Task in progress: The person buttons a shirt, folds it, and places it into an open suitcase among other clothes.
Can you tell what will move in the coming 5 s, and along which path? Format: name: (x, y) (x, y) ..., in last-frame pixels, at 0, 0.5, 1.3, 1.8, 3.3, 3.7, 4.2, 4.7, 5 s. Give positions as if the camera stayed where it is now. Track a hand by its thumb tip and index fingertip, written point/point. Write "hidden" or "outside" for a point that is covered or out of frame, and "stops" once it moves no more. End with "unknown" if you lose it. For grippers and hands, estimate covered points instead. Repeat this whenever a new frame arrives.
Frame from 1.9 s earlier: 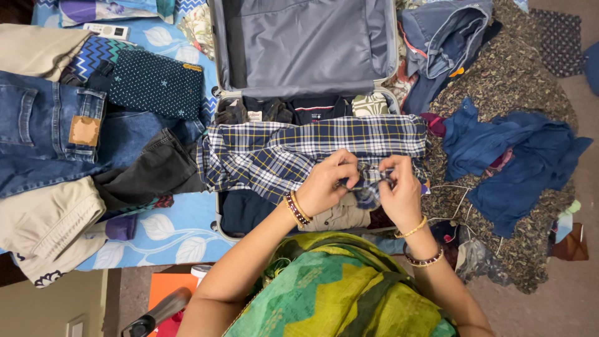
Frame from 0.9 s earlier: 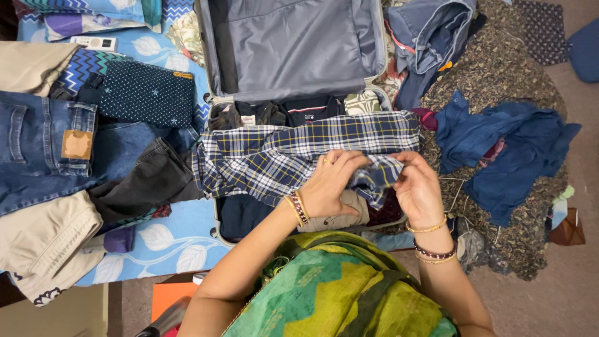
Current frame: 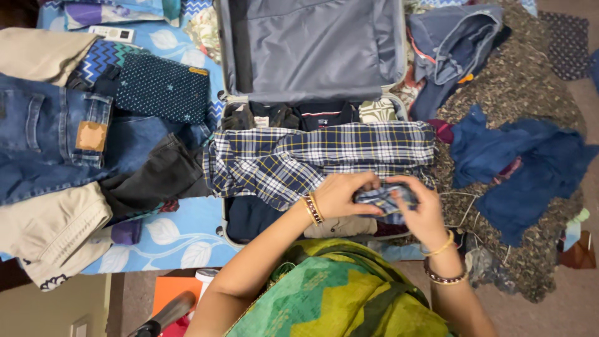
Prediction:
navy, white and yellow plaid shirt: (316, 162) (327, 165) (327, 178) (327, 180) (319, 170) (319, 174) (321, 175) (321, 174) (330, 171)
left hand: (376, 207)/(374, 186) (254, 152)/(246, 137) (241, 152)/(237, 154) (236, 147)/(233, 143) (282, 164)/(287, 162) (311, 170)/(312, 152) (316, 190)/(321, 164) (314, 197)/(323, 177) (270, 176)/(259, 164)
right hand: (389, 196)/(392, 177) (460, 175)/(459, 171) (421, 157)/(422, 155) (441, 160)/(447, 158) (446, 176)/(441, 170) (427, 167)/(431, 163) (437, 151)/(438, 149) (422, 152)/(424, 154) (434, 151)/(440, 158)

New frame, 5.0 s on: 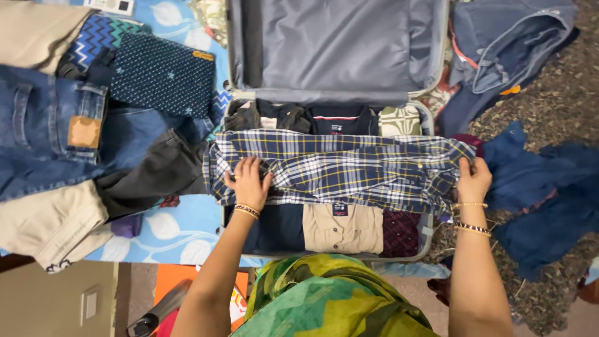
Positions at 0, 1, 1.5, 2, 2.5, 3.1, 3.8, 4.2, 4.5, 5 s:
navy, white and yellow plaid shirt: (337, 171) (322, 177) (318, 174) (312, 173) (315, 170) (301, 166) (286, 163) (289, 165) (290, 166) (294, 165)
left hand: (271, 173)/(259, 159) (336, 190)/(342, 170) (395, 198)/(404, 174) (405, 201)/(408, 181) (401, 199)/(410, 179) (362, 158)/(354, 150) (316, 151)/(308, 142) (316, 151)/(318, 151) (354, 169)/(351, 166) (352, 150)/(350, 126)
right hand: (459, 157)/(464, 164) (459, 158)/(466, 165) (448, 167)/(444, 169) (428, 155)/(440, 140) (432, 163)/(432, 154) (385, 154)/(398, 138) (342, 209)/(357, 189) (332, 202)/(338, 198) (339, 192)/(385, 170) (367, 181)/(388, 167)

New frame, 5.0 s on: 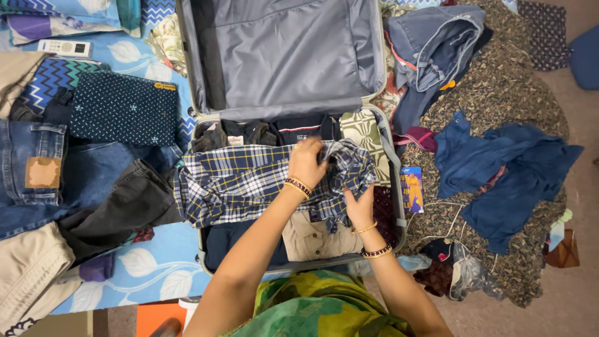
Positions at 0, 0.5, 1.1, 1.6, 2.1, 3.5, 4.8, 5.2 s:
navy, white and yellow plaid shirt: (273, 182) (266, 183) (264, 185) (263, 187) (260, 188) (244, 197) (255, 196) (258, 197)
left hand: (325, 159)/(320, 137) (297, 172)/(308, 169) (288, 175)/(291, 175) (289, 180)/(292, 177) (292, 182)/(284, 174) (298, 202)/(289, 183) (226, 179)/(201, 166) (195, 168)/(195, 174)
right hand: (346, 188)/(363, 173) (304, 185)/(315, 162) (319, 200)/(334, 198) (297, 192)/(300, 188) (331, 198)/(327, 192) (309, 197)/(310, 193) (306, 161)/(310, 160) (306, 167)/(314, 162)

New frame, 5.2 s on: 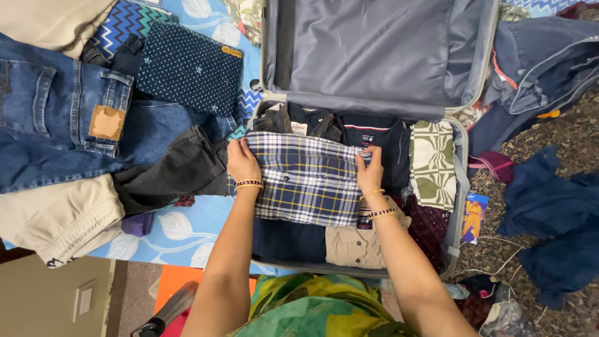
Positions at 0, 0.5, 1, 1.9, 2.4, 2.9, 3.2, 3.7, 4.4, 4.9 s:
navy, white and yellow plaid shirt: (301, 180) (301, 174) (300, 179) (271, 174) (271, 179) (275, 184) (292, 214) (292, 227) (290, 234) (292, 233)
left hand: (243, 139)/(242, 144) (311, 181)/(314, 155) (315, 172)/(308, 148) (251, 163)/(234, 144) (242, 156)/(232, 145) (253, 183)/(259, 173) (248, 193)/(262, 191) (266, 219)/(251, 202) (293, 233)/(281, 207) (288, 231)/(277, 206)
right hand: (356, 157)/(366, 153) (374, 180)/(375, 174) (340, 190)/(343, 181) (254, 204)/(253, 174) (282, 192)/(287, 181) (295, 228)/(294, 200) (306, 251)/(287, 233) (307, 261)/(286, 249) (291, 251)/(288, 214) (289, 247)/(288, 216)

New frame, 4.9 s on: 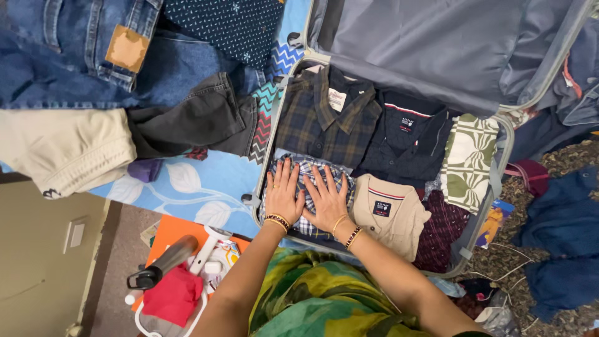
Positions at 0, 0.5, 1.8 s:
navy, white and yellow plaid shirt: (307, 194) (312, 205) (312, 205)
left hand: (303, 190)/(296, 164) (306, 201)/(304, 176) (316, 237)/(300, 203)
right hand: (302, 207)/(306, 176) (307, 218)/(311, 187) (368, 274)/(370, 243)

